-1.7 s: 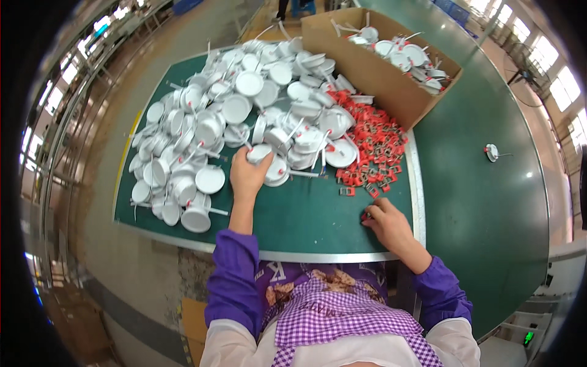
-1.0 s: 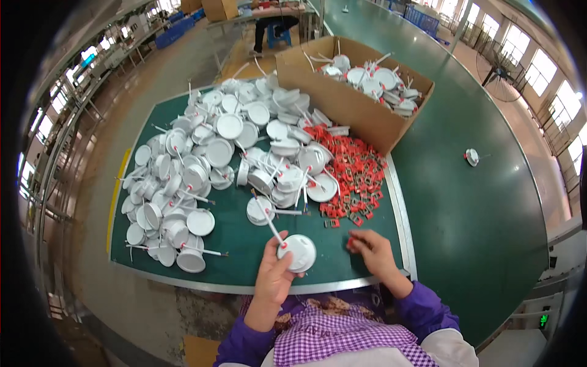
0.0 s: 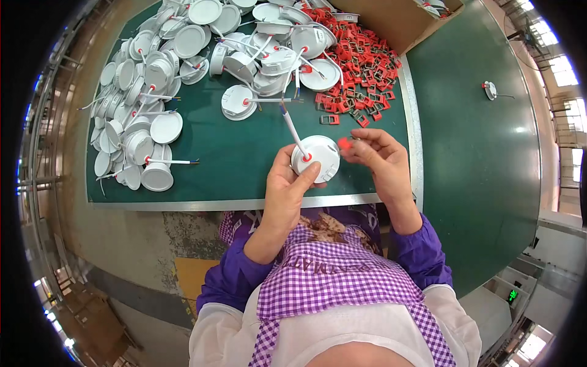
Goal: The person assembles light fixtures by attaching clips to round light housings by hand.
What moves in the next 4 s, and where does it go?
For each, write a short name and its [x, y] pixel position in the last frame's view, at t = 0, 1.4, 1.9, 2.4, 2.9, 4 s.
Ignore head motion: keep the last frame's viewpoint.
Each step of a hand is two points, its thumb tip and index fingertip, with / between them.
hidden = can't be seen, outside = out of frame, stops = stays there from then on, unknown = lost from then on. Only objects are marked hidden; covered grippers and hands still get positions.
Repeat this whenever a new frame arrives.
round white light housing with wire: [316, 159] [327, 170] [301, 162] [305, 166] [312, 160] [317, 156]
red spring clip: [346, 144] [350, 157] hidden hidden hidden [299, 173]
red spring clip: [329, 119] [329, 119] [329, 119] [331, 121] [343, 143] [334, 147]
left hand: [317, 163]/[309, 147] [333, 181]/[327, 161] [301, 175]/[291, 153] [305, 174]/[303, 154] [314, 166]/[311, 151] [325, 166]/[318, 153]
right hand: [359, 142]/[356, 132] [351, 170]/[350, 145] [346, 149]/[343, 134] [338, 128]/[334, 120] [348, 146]/[345, 141] [341, 161]/[342, 153]

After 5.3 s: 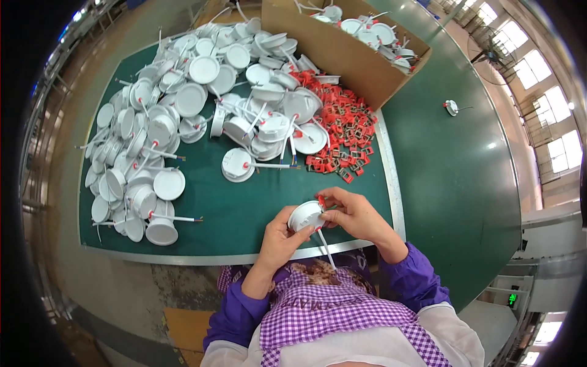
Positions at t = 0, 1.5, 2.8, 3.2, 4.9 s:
round white light housing with wire: [238, 164] [294, 211] [290, 201] stops
red spring clip: hidden [342, 169] [255, 322] [219, 329] [245, 321]
left hand: [312, 227]/[309, 209] [298, 227]/[287, 192] [219, 362]/[218, 362] outside [215, 333]/[209, 334]
right hand: [324, 213]/[319, 195] [349, 164]/[344, 152] [254, 327]/[239, 314] [217, 333]/[208, 322] [250, 330]/[240, 320]

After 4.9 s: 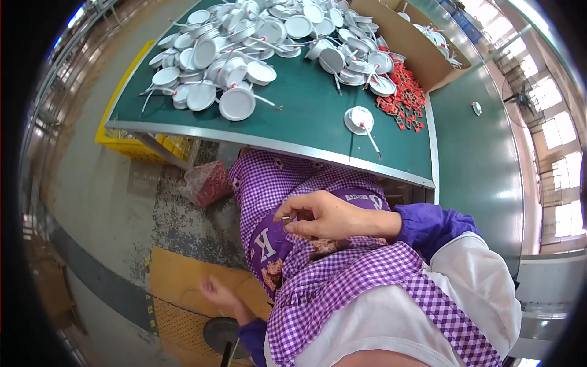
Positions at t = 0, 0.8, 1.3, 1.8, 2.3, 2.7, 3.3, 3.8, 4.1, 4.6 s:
round white light housing with wire: [359, 120] [367, 126] [390, 140] [385, 132] [388, 135] [393, 135] [377, 142] [375, 132] [389, 139] [390, 134]
red spring clip: [287, 218] [406, 134] [399, 128] [398, 129] [402, 131] [404, 134] [380, 136] hidden hidden hidden
left hand: [210, 278]/[202, 278] [369, 147]/[365, 115] [394, 142]/[381, 122] [390, 136]/[382, 127] [391, 141]/[387, 130] [397, 142]/[393, 132] [382, 150]/[378, 133] [367, 126]/[363, 125] [382, 138]/[376, 134] [392, 138]/[385, 130]
right hand: [290, 230]/[280, 219] [411, 137]/[407, 136] [403, 131]/[400, 130] [402, 137]/[404, 133] [404, 142]/[405, 135] [406, 143]/[408, 132] [413, 133]/[411, 127] [418, 133]/[415, 130] stops

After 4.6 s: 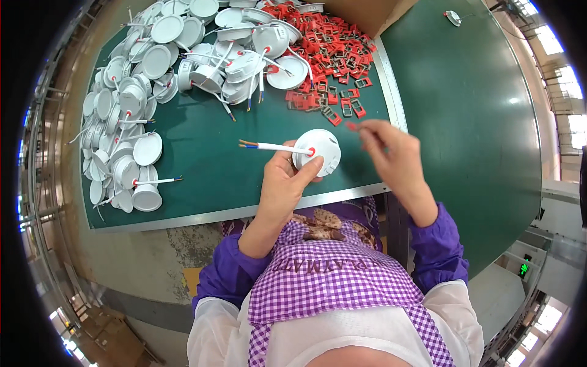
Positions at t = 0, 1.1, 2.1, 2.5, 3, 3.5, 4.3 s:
round white light housing with wire: [287, 72] [287, 72] [289, 69] [291, 93] [277, 97] [267, 131] [292, 136]
red spring clip: [355, 127] [337, 138] hidden hidden hidden hidden hidden
red spring clip: hidden [358, 108] [358, 108] [358, 108] [358, 113] [332, 112] [318, 130]
left hand: [320, 158]/[313, 141] [323, 165]/[319, 147] [300, 94]/[302, 66] [288, 111]/[293, 86] [276, 114]/[271, 88] [264, 134]/[261, 123] [303, 145]/[292, 129]
right hand: [363, 134]/[363, 127] [345, 152]/[344, 139] [415, 1]/outside [359, 114]/[360, 101] [355, 120]/[362, 108] [336, 116]/[338, 111] [322, 138]/[322, 130]

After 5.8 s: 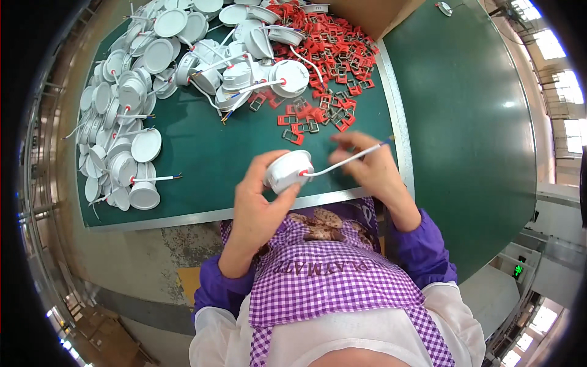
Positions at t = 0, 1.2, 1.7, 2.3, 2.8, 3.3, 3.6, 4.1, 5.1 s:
round white light housing with wire: [289, 172] [305, 165] [308, 163] [314, 166] [336, 144] hidden hidden hidden hidden
round white light housing with wire: [289, 78] [289, 78] [289, 78] [289, 78] [289, 78] [294, 94] [304, 134] [312, 153] [312, 155]
red spring clip: hidden [334, 138] [325, 149] [334, 149] [354, 124] hidden hidden hidden hidden
red spring clip: hidden hidden hidden hidden hidden [348, 116] [344, 113] [346, 138] [328, 140]
left hand: [298, 181]/[287, 156] [317, 173]/[307, 152] [322, 169]/[312, 150] [326, 176]/[319, 156] [331, 157]/[311, 120] [277, 83]/[289, 86] [278, 119]/[292, 114] [317, 158]/[301, 130] [319, 163]/[309, 135]
right hand: [332, 160]/[335, 140] [341, 145]/[340, 142] [336, 164]/[334, 156] [338, 168]/[335, 136] [358, 136]/[351, 117] [358, 102]/[358, 95] [346, 120]/[345, 109] [351, 133]/[344, 125] [342, 158]/[336, 145]

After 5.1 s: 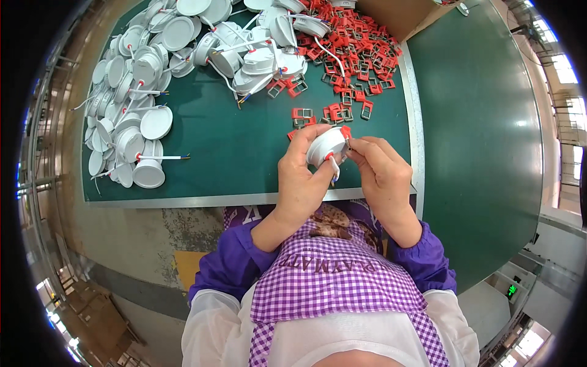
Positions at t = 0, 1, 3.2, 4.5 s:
round white light housing with wire: [327, 148] [328, 168] [335, 152] [398, 76]
red spring clip: [346, 135] [350, 153] [312, 166] hidden
red spring clip: [367, 110] [367, 110] [356, 142] hidden
left hand: [334, 157]/[326, 128] [336, 177]/[330, 148] [340, 160]/[333, 138] [274, 126]/[279, 114]
right hand: [357, 155]/[354, 141] [352, 171]/[354, 139] [363, 158]/[363, 150] [427, 80]/[418, 67]

